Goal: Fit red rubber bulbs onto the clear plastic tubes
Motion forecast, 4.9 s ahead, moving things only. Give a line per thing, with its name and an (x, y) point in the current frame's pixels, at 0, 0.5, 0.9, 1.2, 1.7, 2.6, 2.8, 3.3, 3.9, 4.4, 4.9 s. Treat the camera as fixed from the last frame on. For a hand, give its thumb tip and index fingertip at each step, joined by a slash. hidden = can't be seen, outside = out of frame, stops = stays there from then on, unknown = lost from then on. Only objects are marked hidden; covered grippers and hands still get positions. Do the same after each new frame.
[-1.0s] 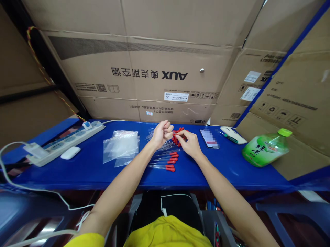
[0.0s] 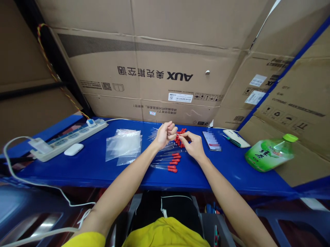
left hand: (174, 121)/(167, 130) (171, 122)/(166, 130) (171, 122)/(166, 130) (171, 122)/(166, 131) (170, 120)/(164, 129) (164, 118)/(170, 127) (163, 118)/(167, 127) (162, 119)/(166, 128) (162, 119)/(165, 127) (163, 120)/(165, 128) (164, 121)/(166, 129)

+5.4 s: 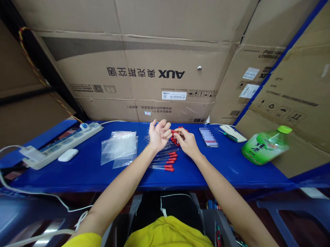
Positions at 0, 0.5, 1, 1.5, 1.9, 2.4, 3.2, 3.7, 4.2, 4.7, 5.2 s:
red rubber bulb: (174, 132) (176, 131) (180, 130) (173, 147) stops
clear plastic tube: (163, 130) (164, 129) (168, 129) (162, 149) (162, 153) (162, 153) (162, 153) hidden hidden hidden hidden
clear plastic tube: hidden hidden hidden hidden hidden (169, 145) (175, 132) (173, 129) (171, 131) (165, 130) (162, 130)
left hand: (158, 119)/(160, 128) (159, 120)/(160, 128) (154, 119)/(159, 124) (149, 119)/(154, 126) (169, 133)/(168, 136) (171, 150)/(170, 146) (174, 130)/(174, 133) (174, 124)/(175, 127) (165, 118)/(175, 124) (155, 117)/(164, 129) (155, 119)/(160, 128)
right hand: (175, 134)/(173, 133) (175, 135)/(177, 131) (179, 132)/(178, 132) (174, 151)/(174, 149) (181, 151)/(180, 150) (180, 150)/(180, 150) (183, 132)/(184, 131) (179, 131)/(183, 129) (181, 129)/(183, 130) (190, 127)/(189, 128) (186, 133)/(184, 131)

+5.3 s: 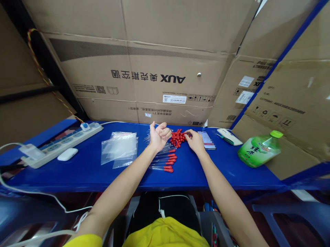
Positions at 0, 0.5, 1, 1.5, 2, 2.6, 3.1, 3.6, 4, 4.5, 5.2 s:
red rubber bulb: (184, 134) (176, 134) stops
left hand: (156, 121)/(161, 130) (155, 119)/(162, 130) (167, 123)/(165, 131) (168, 124)/(164, 132) (169, 125)/(164, 132) (170, 125)/(165, 133) (170, 125)/(165, 133) (161, 119)/(169, 129) (156, 118)/(162, 128) (158, 119)/(162, 128) (159, 121)/(163, 130)
right hand: (186, 135)/(185, 134) (178, 135)/(176, 134) (176, 136)/(176, 137) (177, 135)/(177, 136) (177, 135)/(177, 136) (178, 134)/(179, 136) (178, 136)/(177, 135) (179, 133)/(178, 132) (177, 134)/(176, 131) (177, 134)/(178, 133) (178, 134)/(179, 134)

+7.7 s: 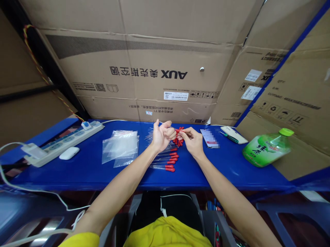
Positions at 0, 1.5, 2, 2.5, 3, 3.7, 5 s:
clear plastic tube: (167, 127) (168, 128) (167, 127) (171, 128) (162, 152) (162, 153) hidden
red rubber bulb: (178, 131) (179, 132) (178, 130) (182, 130) (174, 150) (174, 151) hidden
left hand: (160, 119)/(166, 128) (161, 120)/(168, 129) (161, 119)/(167, 128) (165, 124)/(167, 124) (157, 120)/(160, 123) (163, 123)/(164, 126) (165, 123)/(166, 127)
right hand: (180, 133)/(180, 133) (180, 133)/(180, 134) (180, 133)/(180, 131) (181, 131)/(182, 129) (171, 153)/(172, 151) (178, 148)/(175, 147) (176, 139)/(175, 139)

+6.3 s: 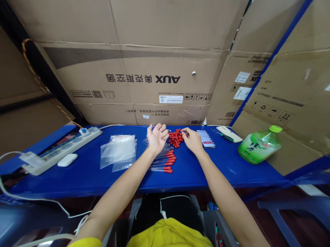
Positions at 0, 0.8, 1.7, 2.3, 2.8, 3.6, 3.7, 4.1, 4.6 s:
red rubber bulb: hidden (188, 136) (177, 133) (171, 136) stops
right hand: (183, 134)/(180, 132) (191, 140)/(186, 135) (177, 135)/(176, 132) (170, 138)/(171, 139) (170, 137)/(172, 138) stops

